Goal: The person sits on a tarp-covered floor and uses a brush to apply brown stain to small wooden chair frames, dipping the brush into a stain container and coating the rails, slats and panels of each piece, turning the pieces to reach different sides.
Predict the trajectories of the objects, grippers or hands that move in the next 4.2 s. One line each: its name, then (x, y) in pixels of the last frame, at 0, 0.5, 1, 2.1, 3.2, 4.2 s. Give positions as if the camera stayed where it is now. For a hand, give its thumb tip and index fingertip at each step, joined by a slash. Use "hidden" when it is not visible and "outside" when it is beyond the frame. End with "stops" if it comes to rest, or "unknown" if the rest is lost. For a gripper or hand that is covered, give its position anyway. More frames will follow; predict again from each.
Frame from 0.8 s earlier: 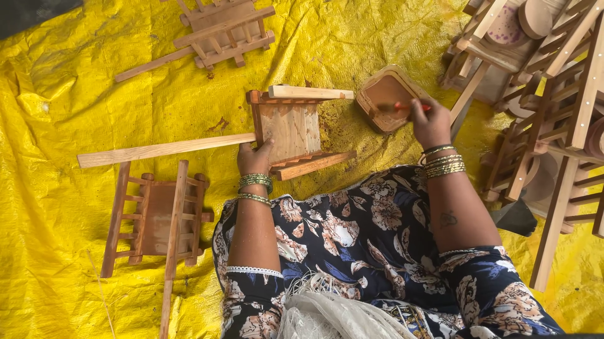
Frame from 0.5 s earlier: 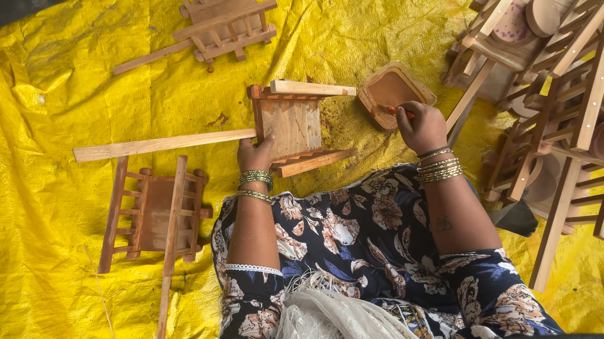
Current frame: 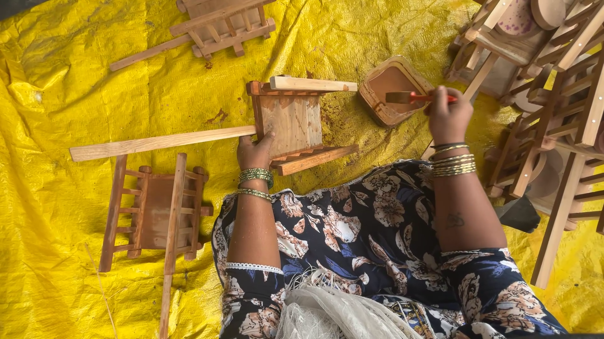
red-handled paintbrush: (421, 98) (449, 111) (390, 98) (380, 92) (395, 87) (375, 90)
right hand: (439, 84)/(429, 91) (478, 91)/(464, 105) (429, 86)/(414, 93) (407, 76)/(394, 84) (416, 73)/(408, 80) (396, 89)/(387, 90)

